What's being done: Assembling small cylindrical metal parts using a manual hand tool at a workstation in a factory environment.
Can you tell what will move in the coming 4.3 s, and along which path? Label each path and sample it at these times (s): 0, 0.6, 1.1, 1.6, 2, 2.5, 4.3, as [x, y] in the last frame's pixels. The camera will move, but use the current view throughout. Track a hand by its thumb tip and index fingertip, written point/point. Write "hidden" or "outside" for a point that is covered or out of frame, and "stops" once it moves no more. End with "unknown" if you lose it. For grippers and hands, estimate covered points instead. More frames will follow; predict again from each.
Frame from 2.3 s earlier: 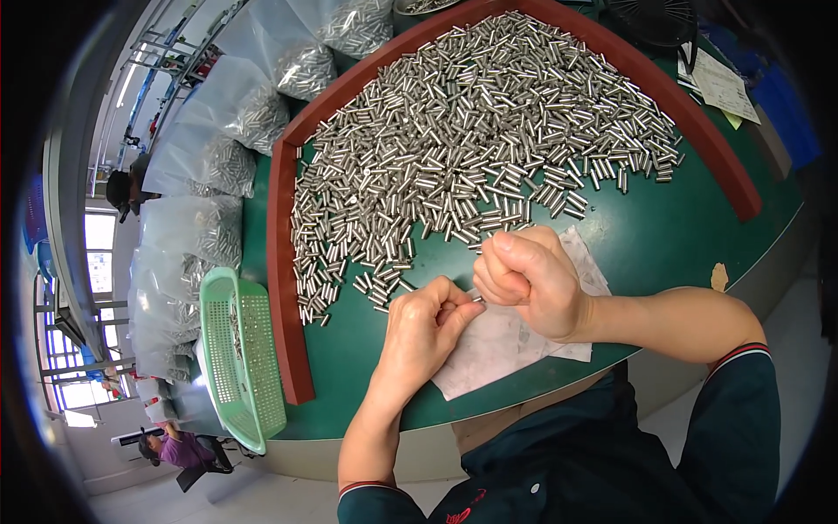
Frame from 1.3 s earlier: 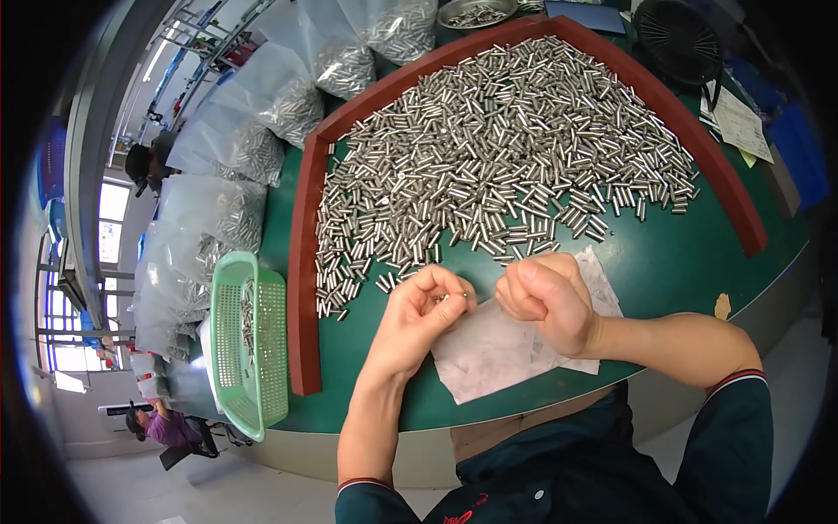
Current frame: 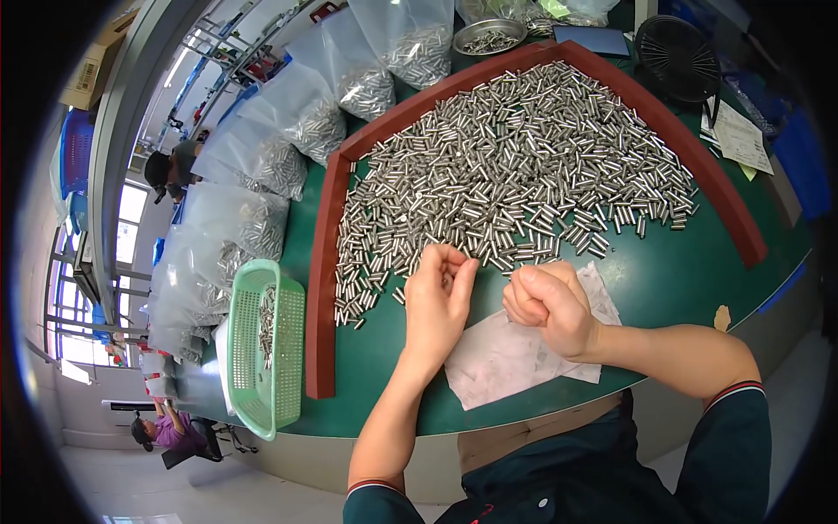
handful of small metal cylinders: [446, 279] [426, 283] [409, 287] [432, 288] [429, 287] [426, 286] hidden
left hand: [467, 263]/[458, 265] [456, 279]/[470, 275] [398, 266]/[414, 274] [458, 274]/[454, 276] unknown

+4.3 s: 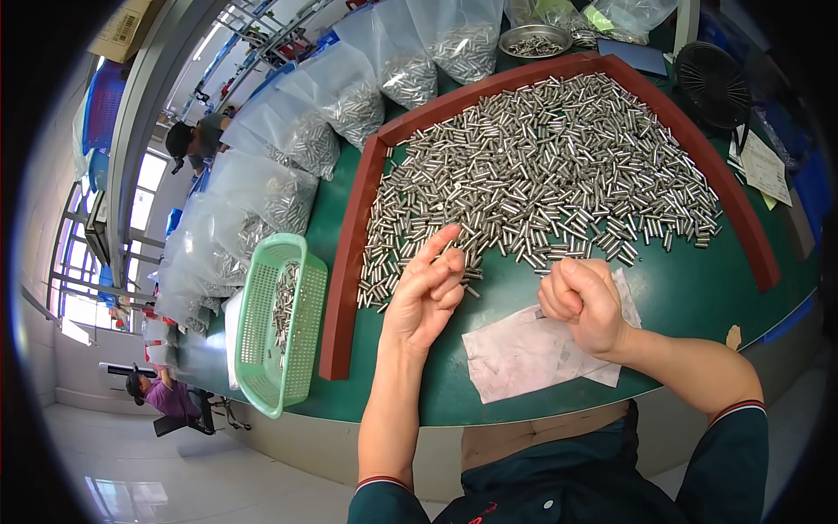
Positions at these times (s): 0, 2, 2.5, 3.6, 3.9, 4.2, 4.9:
handful of small metal cylinders: hidden [442, 279] [441, 280] [458, 288] hidden hidden hidden
small metal cylinder: hidden hidden hidden [474, 283] [521, 323] stops
left hand: [437, 264]/[449, 229] [469, 270]/[465, 271] [446, 260]/[452, 261] [493, 286]/[474, 289] [522, 335]/[504, 318] [512, 332]/[503, 325] [511, 330]/[504, 329]

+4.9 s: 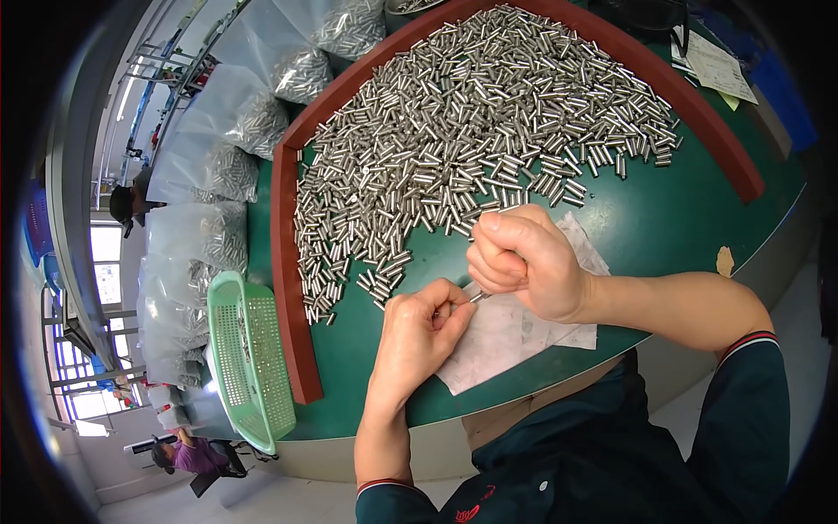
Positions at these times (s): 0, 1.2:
small metal hand tool: [487, 291] [467, 284]
small metal cylinder: [475, 297] [459, 287]
left hand: [464, 309]/[455, 309] [447, 295]/[443, 298]
right hand: [482, 216]/[524, 270] [475, 243]/[514, 283]

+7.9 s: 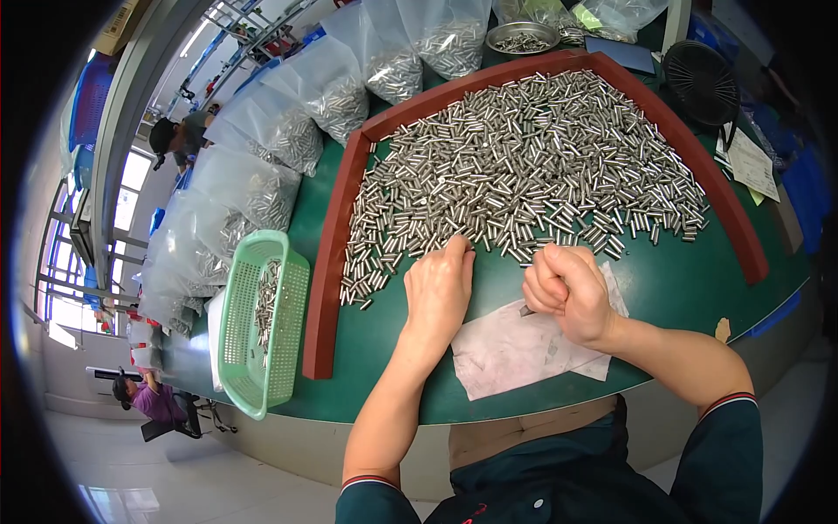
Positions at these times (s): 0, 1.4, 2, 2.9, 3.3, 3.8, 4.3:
handful of small metal cylinders: hidden [434, 280] [463, 262] [458, 297] [469, 307] [484, 319] [484, 320]
small metal cylinder: hidden hidden hidden [480, 264] [508, 311] stops
left hand: [465, 254]/[459, 251] [411, 242]/[440, 258] [480, 250]/[473, 253] [469, 265]/[479, 260] [504, 315]/[494, 311] stops

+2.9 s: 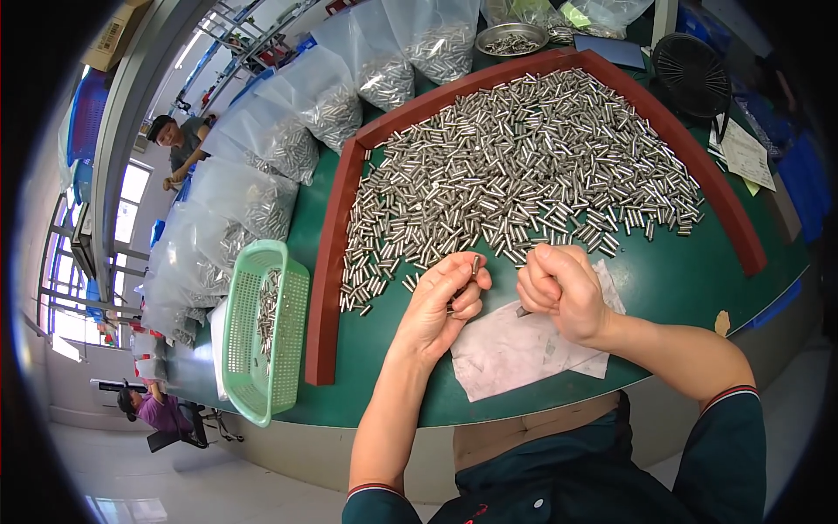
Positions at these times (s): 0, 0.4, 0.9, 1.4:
handful of small metal cylinders: [454, 299] [466, 308] [481, 319] [482, 320]
small metal cylinder: [475, 265] [505, 311] stops
left hand: [464, 266]/[474, 261] [501, 315]/[491, 311] stops

